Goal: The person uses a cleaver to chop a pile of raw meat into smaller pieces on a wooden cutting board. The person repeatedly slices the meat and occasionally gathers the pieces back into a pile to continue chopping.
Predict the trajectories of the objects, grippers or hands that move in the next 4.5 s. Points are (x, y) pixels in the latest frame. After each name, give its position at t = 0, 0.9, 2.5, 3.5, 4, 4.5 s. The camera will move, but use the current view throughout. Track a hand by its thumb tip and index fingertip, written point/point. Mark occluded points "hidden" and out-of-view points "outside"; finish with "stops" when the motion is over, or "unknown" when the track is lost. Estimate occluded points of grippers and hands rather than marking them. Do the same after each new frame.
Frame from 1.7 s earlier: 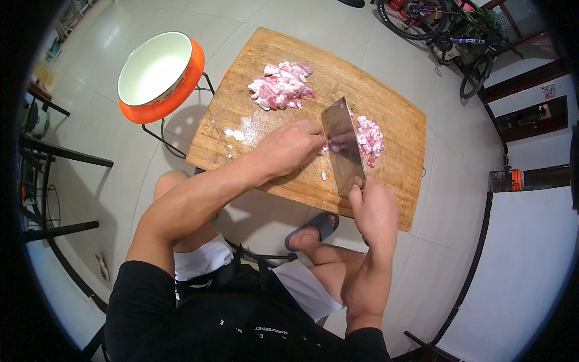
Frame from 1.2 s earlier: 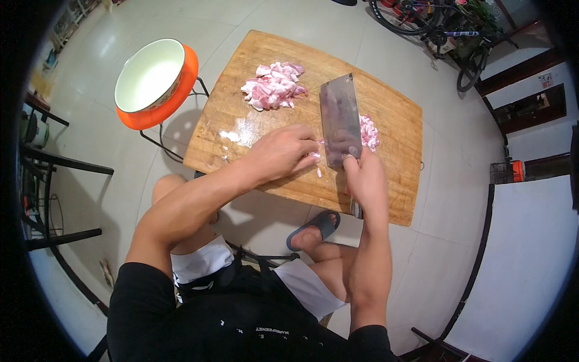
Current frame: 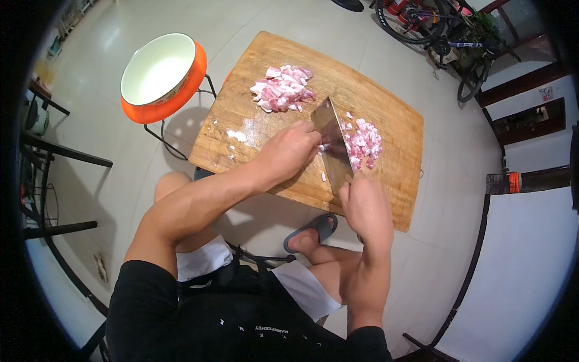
steel cleaver: (334, 147) (342, 139) (350, 129) (341, 131) (351, 134) (337, 130)
small bunch of raw meat strips: (321, 148) (321, 151) (321, 149) (321, 165) (319, 164) (325, 174)
left hand: (316, 150)/(313, 148) (317, 161)/(316, 152) (318, 159)/(312, 156) (318, 167)/(314, 163) (314, 171)/(312, 165) (315, 180)/(316, 174)
right hand: (348, 186)/(356, 189) (354, 175)/(355, 178) (359, 157)/(355, 166) (352, 159)/(352, 165) (363, 168)/(363, 169) (350, 163)/(355, 168)

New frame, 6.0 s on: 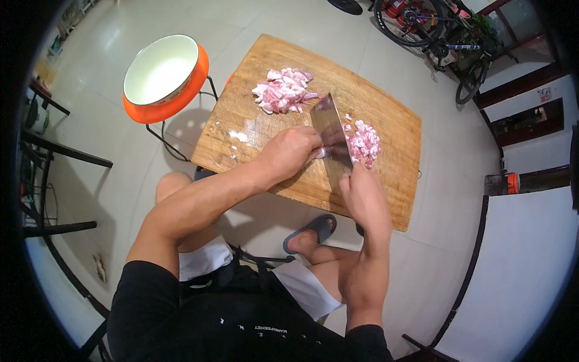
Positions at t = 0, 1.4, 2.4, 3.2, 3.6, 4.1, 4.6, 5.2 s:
steel cleaver: (333, 140) (353, 140) (333, 153) (327, 127) (334, 150) (352, 141) (343, 147) (344, 127)
left hand: (318, 153)/(316, 149) (318, 151)/(315, 146) (314, 151)/(313, 146) (316, 154)/(314, 149) (316, 153)/(315, 147) (313, 157)/(310, 151) (315, 156)/(315, 148) (321, 170)/(322, 163)
right hand: (347, 176)/(354, 178) (361, 170)/(359, 173) (346, 187)/(353, 191) (340, 165)/(348, 171) (346, 182)/(353, 186) (359, 167)/(357, 171) (356, 179)/(358, 180) (352, 153)/(351, 159)

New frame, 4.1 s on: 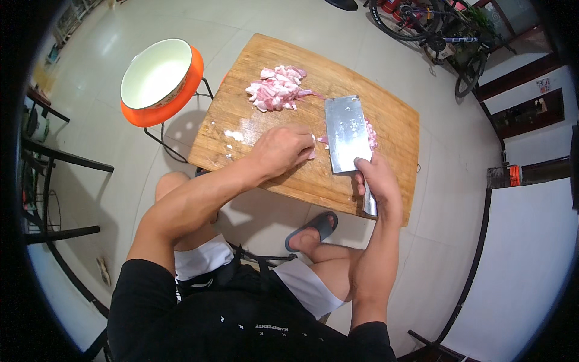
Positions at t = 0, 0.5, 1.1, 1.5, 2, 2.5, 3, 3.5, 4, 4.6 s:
steel cleaver: (347, 136) (338, 142) (339, 122) (344, 132) (334, 142) (330, 139) (331, 142) (331, 145) (325, 118) (323, 119)
small bunch of raw meat strips: (315, 147) (313, 146) (322, 157) (318, 154) (317, 149) (317, 152) (318, 153) (318, 159) (321, 160) hidden
left hand: (308, 154)/(305, 148) (310, 153)/(309, 145) (316, 166)/(317, 159) (313, 161)/(315, 151) (314, 153)/(311, 148) (313, 153)/(311, 147) (314, 150)/(310, 146) (315, 149)/(311, 145) (316, 158)/(314, 153) (310, 144)/(310, 140)
right hand: (355, 161)/(353, 166) (352, 173)/(355, 174) (347, 148)/(347, 154) (354, 164)/(353, 166) (349, 175)/(353, 179) (341, 174)/(347, 179) (342, 176)/(347, 180) (342, 179)/(348, 185) (336, 156)/(343, 158) (335, 156)/(342, 161)

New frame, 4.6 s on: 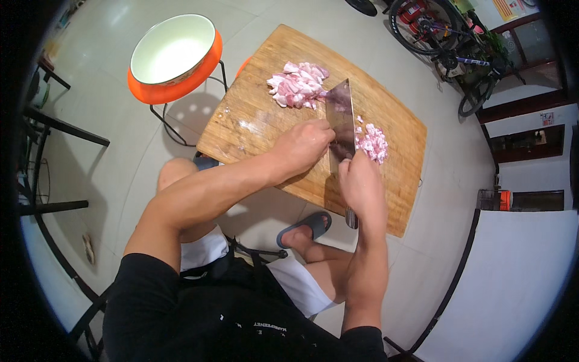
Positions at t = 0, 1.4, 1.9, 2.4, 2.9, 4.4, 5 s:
steel cleaver: (341, 123) (357, 139) (350, 147) (349, 134) (351, 127) (339, 145) (363, 135)
small bunch of raw meat strips: hidden (331, 140) (332, 145) (332, 148) (330, 155) (322, 145) (328, 142)
right hand: (348, 162)/(353, 168) (364, 170)/(363, 174) (357, 181)/(357, 185) (354, 168)/(354, 176) (356, 154)/(353, 164) (351, 178)/(354, 185) (365, 166)/(363, 171)

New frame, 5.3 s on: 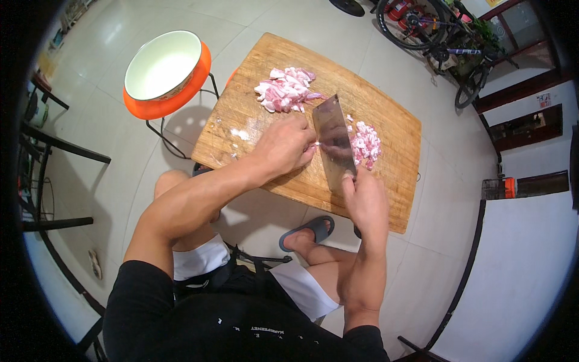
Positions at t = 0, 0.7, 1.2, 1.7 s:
steel cleaver: (335, 142) (349, 130) (343, 139) (340, 128)
left hand: (312, 148)/(308, 142) (314, 149)/(311, 143) (324, 141)/(317, 136) (315, 148)/(314, 143)
right hand: (349, 174)/(353, 178) (357, 156)/(353, 161) (355, 171)/(359, 176) (347, 155)/(348, 159)

